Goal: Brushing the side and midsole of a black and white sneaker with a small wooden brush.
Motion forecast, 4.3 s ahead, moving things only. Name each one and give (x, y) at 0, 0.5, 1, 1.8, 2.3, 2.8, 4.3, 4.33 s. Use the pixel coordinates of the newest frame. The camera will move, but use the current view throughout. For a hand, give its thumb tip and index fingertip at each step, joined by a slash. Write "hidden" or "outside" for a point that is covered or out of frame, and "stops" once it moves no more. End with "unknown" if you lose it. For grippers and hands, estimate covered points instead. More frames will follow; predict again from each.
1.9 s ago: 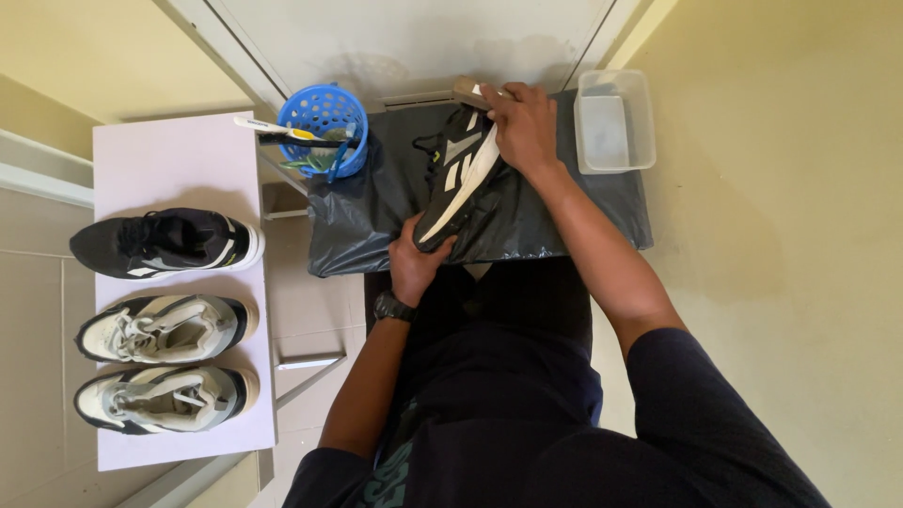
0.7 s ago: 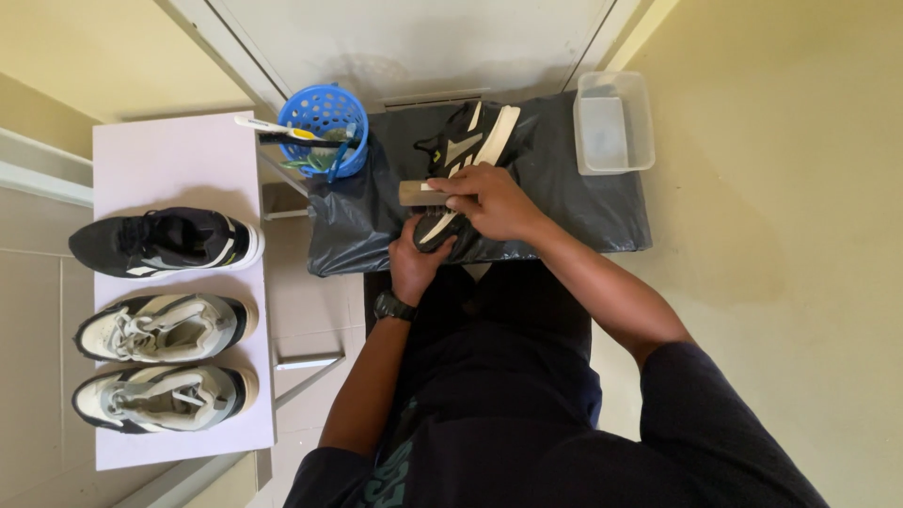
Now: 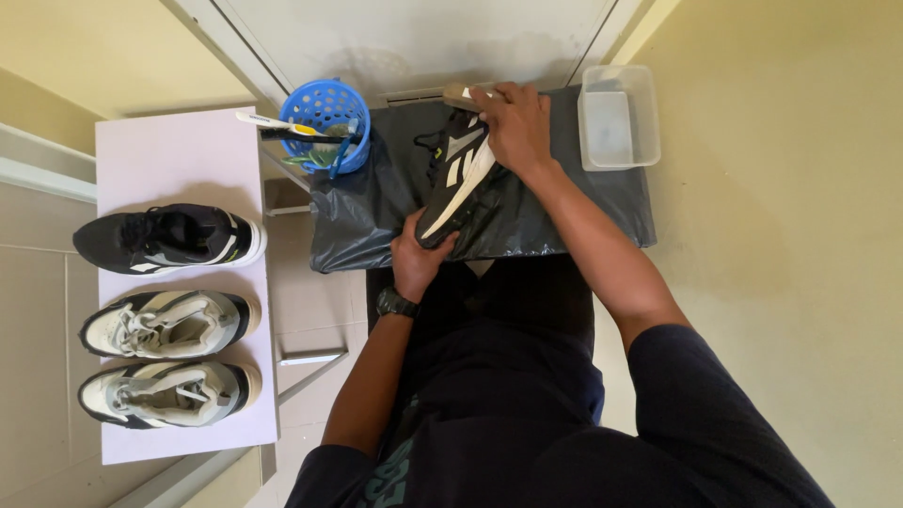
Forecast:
small wooden brush: (474, 99) (475, 96) (446, 163) (480, 102) (490, 87) (474, 119) (494, 88) (494, 87)
right hand: (495, 107)/(468, 91) (492, 108)/(471, 88) (456, 175)/(448, 170) (494, 112)/(477, 94) (504, 102)/(490, 81) (482, 138)/(481, 130) (508, 103)/(494, 82) (507, 103)/(494, 82)

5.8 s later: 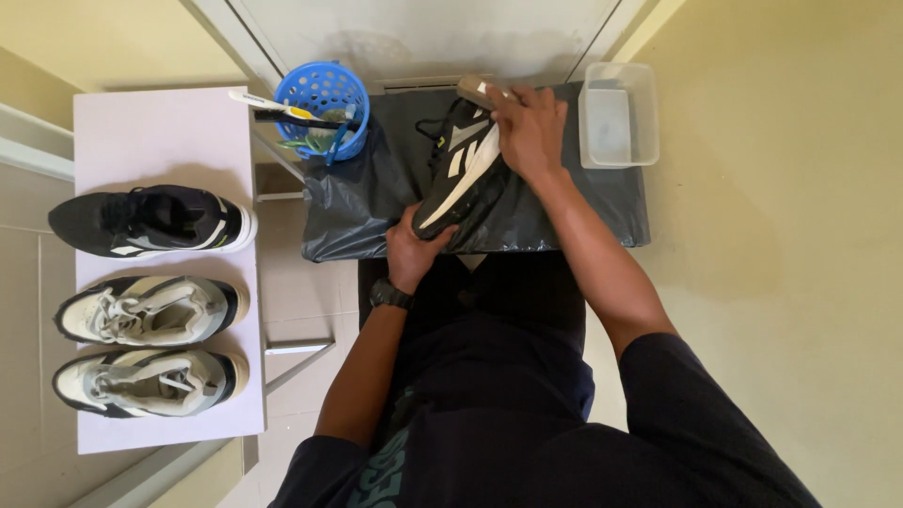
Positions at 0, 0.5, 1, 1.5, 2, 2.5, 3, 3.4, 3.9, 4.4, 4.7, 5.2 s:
small wooden brush: (487, 96) (497, 82) (488, 99) (437, 192) (495, 91) (500, 85) (494, 94) (447, 182) (493, 106) (500, 89) (500, 91) (443, 178)
right hand: (502, 109)/(486, 90) (508, 100)/(498, 78) (503, 117)/(484, 92) (451, 203)/(443, 196) (509, 107)/(494, 83) (516, 102)/(500, 81) (508, 111)/(495, 90) (458, 192)/(445, 180) (507, 118)/(494, 100) (516, 107)/(501, 84) (513, 109)/(500, 88) (458, 190)/(445, 176)

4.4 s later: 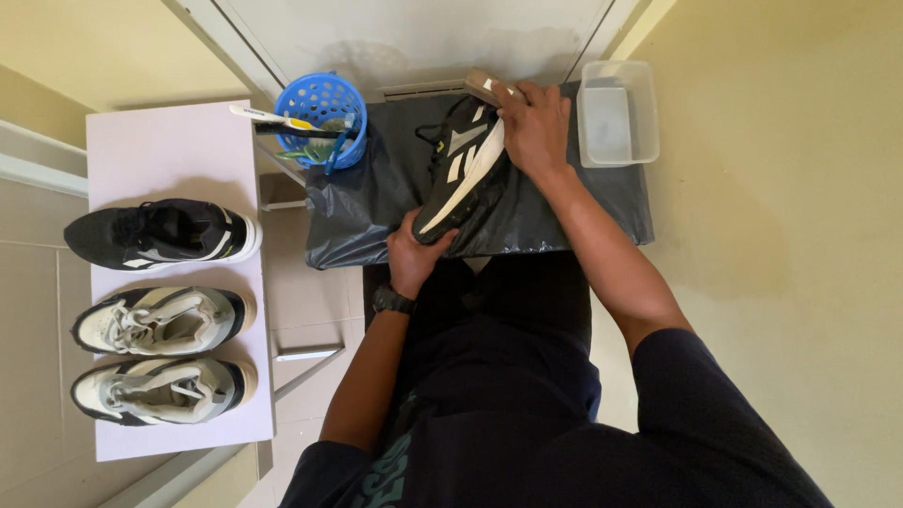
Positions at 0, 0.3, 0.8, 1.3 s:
small wooden brush: (492, 90) (492, 92) (437, 182) (482, 109)
right hand: (509, 108)/(493, 86) (506, 110)/(492, 89) (452, 193)/(438, 179) (491, 125)/(486, 116)

